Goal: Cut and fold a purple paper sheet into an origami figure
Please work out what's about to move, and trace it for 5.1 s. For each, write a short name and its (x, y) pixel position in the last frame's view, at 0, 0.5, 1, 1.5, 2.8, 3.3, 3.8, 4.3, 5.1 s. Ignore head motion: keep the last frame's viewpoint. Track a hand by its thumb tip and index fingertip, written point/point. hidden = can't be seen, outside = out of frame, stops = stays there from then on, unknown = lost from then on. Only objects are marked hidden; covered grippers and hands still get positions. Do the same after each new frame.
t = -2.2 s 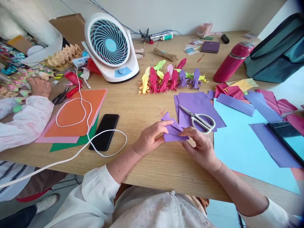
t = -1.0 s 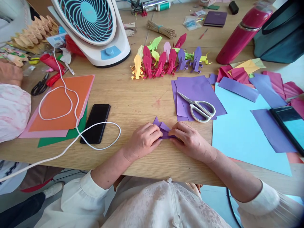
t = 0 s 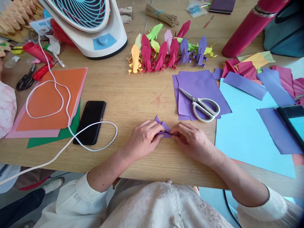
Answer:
left hand: (162, 134)/(164, 133) (161, 132)/(161, 134) (160, 135)/(167, 133) (161, 144)/(165, 137) (165, 163)/(169, 138) stops
right hand: (176, 135)/(172, 137) (175, 134)/(171, 138) (175, 134)/(170, 137) (187, 130)/(177, 132) (183, 146)/(175, 138) (174, 149)/(168, 133) (171, 155)/(170, 133) (167, 152)/(170, 131) (166, 153)/(168, 132)

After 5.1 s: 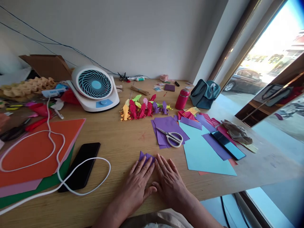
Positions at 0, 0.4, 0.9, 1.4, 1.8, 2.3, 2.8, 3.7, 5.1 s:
folded purple origami paper: (148, 158) (148, 158) (148, 172) (147, 192) (147, 190) (152, 149) (150, 141) (143, 143) (145, 145)
left hand: (157, 191)/(156, 162) (158, 191)/(157, 164) (162, 222)/(157, 180) (147, 217)/(154, 204) (146, 209)/(153, 201) (146, 155)/(155, 152) (146, 144)/(145, 152) (149, 146)/(146, 149) (150, 148)/(147, 149)
right hand: (156, 181)/(154, 160) (156, 179)/(156, 160) (161, 200)/(159, 175) (165, 215)/(156, 208) (162, 209)/(156, 211) (160, 155)/(158, 169) (150, 152)/(152, 162) (147, 157)/(151, 159) (148, 158)/(152, 161)

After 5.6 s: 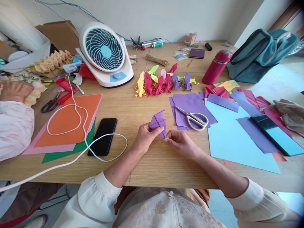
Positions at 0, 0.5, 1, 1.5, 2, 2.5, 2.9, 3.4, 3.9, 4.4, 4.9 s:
folded purple origami paper: (159, 124) (162, 125) (162, 125) (161, 127) (163, 131) (162, 133) (160, 130) (159, 128) (157, 127) (164, 144) (165, 132)
left hand: (166, 128)/(163, 129) (169, 130)/(165, 131) (169, 129)/(165, 131) (167, 128)/(162, 131) (169, 131)/(165, 133) (164, 124)/(160, 132) (166, 127)/(163, 130) (164, 125)/(160, 128) (162, 124)/(157, 129) (170, 139)/(166, 144) (157, 121)/(167, 132)
right hand: (164, 140)/(169, 143) (163, 139)/(169, 145) (161, 141)/(169, 146) (163, 143)/(172, 146) (162, 141)/(168, 147) (162, 142)/(170, 148) (164, 136)/(167, 148) (162, 142)/(167, 150) (164, 139)/(169, 150) (169, 142)/(165, 133) (169, 131)/(175, 132)

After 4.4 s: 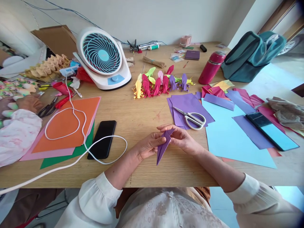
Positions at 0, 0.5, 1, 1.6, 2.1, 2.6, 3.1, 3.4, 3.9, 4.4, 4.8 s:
folded purple origami paper: (163, 144) (164, 132) (165, 140) (169, 152) (169, 152) (168, 151) (169, 151) (170, 151) stops
left hand: (169, 139)/(165, 144) (156, 122)/(166, 132) (163, 142)/(162, 136) (162, 153)/(171, 149) (167, 154)/(170, 154) (167, 161)/(173, 154) (167, 159)/(172, 153) (170, 157)/(173, 154) (170, 155)/(171, 155) (168, 153)/(169, 153) (167, 153)/(168, 154)
right hand: (168, 142)/(164, 133) (168, 131)/(173, 132) (169, 135)/(171, 135) (172, 146)/(170, 146) (178, 155)/(173, 156) (182, 161)/(174, 155) (181, 162)/(174, 159) (180, 158)/(177, 160) (178, 154)/(175, 157) stops

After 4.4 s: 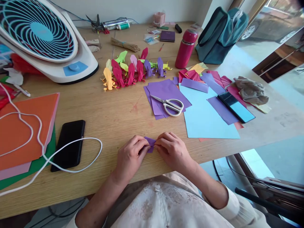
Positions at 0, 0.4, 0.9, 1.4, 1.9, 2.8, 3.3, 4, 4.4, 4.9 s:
right hand: (157, 144)/(155, 147) (158, 143)/(156, 147) (158, 142)/(158, 144) (158, 140)/(159, 144) (159, 140)/(160, 143) (160, 140)/(161, 142) (160, 144)/(154, 143) (160, 149)/(152, 144) stops

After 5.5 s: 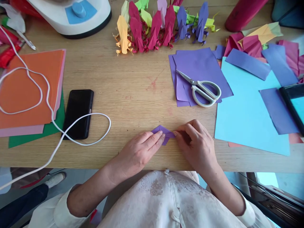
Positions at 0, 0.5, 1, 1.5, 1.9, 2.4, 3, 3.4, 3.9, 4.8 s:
folded purple origami paper: (163, 134) (163, 132) (161, 132) (162, 133) (160, 133) (161, 133) (162, 134) (161, 134) (167, 136) (168, 106)
left hand: (155, 147)/(166, 137) (154, 147)/(171, 135) (157, 147)/(170, 134) (155, 150)/(162, 136) (151, 150)/(163, 137) (150, 152)/(165, 138) (151, 151)/(164, 135) (152, 150)/(164, 135) (160, 138)/(162, 134) (180, 103)/(168, 100)
right hand: (178, 132)/(178, 135) (183, 132)/(180, 133) (180, 143)/(171, 136) (175, 146)/(167, 138) (175, 147)/(168, 138) (178, 150)/(176, 134) (174, 153)/(174, 135) (173, 154)/(173, 135) (178, 151)/(178, 134) (181, 117)/(178, 106)

